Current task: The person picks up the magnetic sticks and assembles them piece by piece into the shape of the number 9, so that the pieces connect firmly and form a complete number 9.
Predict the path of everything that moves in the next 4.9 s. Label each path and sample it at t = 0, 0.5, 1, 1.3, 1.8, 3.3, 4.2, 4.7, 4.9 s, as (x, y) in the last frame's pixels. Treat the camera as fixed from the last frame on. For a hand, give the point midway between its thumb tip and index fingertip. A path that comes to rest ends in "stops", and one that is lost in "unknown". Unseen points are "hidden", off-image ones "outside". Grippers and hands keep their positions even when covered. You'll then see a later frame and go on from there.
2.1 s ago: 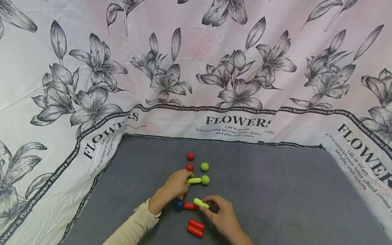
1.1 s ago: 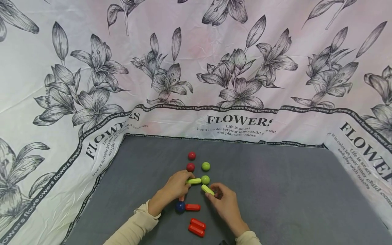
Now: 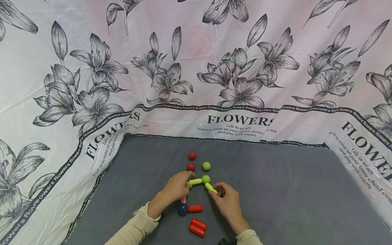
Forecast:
lime green magnetic stick: (211, 189) (213, 188) (208, 190) (205, 191) (201, 194) stops
right hand: (214, 189) (216, 188) (210, 190) (208, 191) (214, 182) (210, 161) (205, 163) stops

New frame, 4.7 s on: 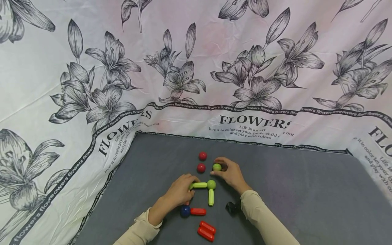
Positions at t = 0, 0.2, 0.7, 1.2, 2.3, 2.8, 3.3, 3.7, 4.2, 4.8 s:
lime green magnetic ball: (217, 167) (217, 168) (217, 167) (218, 167) (222, 170) (222, 176) (222, 188) (218, 201) (213, 207) (212, 210)
left hand: (200, 186) (200, 186) (200, 186) (201, 183) (208, 204) (207, 212) (208, 213) (208, 212) (208, 210) (208, 209)
right hand: (216, 166) (216, 166) (216, 167) (216, 167) (221, 168) (221, 174) (220, 187) (216, 199) (212, 206) (209, 208)

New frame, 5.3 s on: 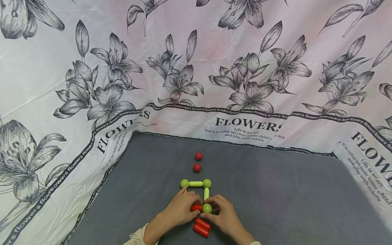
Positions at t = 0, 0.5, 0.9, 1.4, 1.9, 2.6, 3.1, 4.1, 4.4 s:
right hand: (205, 207) (205, 205) (208, 196) (203, 194) (204, 193) (204, 193) (205, 194) (205, 217) (205, 219)

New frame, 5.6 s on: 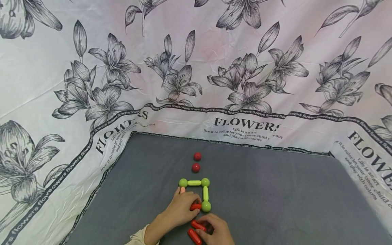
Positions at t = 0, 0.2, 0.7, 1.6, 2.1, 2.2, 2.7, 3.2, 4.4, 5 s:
red magnetic stick: (199, 227) (199, 227) (204, 221) (212, 218) (212, 218) (212, 218) (210, 217) (207, 218) (203, 219) (203, 219)
right hand: (199, 225) (198, 225) (205, 220) (214, 215) (214, 213) (215, 213) (214, 213) (209, 214) (215, 201) (210, 161)

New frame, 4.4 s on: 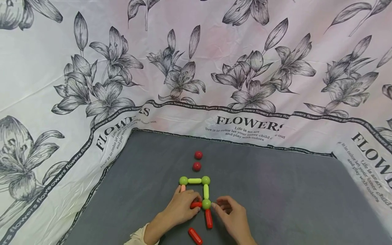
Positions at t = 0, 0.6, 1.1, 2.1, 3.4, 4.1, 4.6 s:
red magnetic ball: (198, 155) (198, 155) (198, 156) (199, 155) (201, 155) (217, 167) (225, 185)
right hand: (216, 200) (212, 160) (205, 153) (202, 153) (202, 155) (217, 166) (225, 183)

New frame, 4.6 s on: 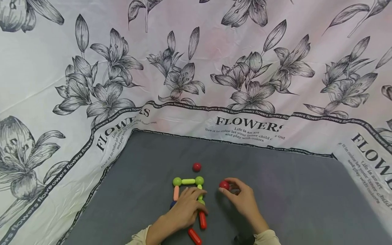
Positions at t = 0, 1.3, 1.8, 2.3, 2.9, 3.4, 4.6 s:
red magnetic ball: (224, 186) (205, 231) (202, 233) (203, 230) (203, 230) stops
left hand: (205, 209) (203, 207) (203, 207) (203, 207) (203, 207) (203, 213) (193, 241)
right hand: (224, 183) (205, 227) (203, 228) stops

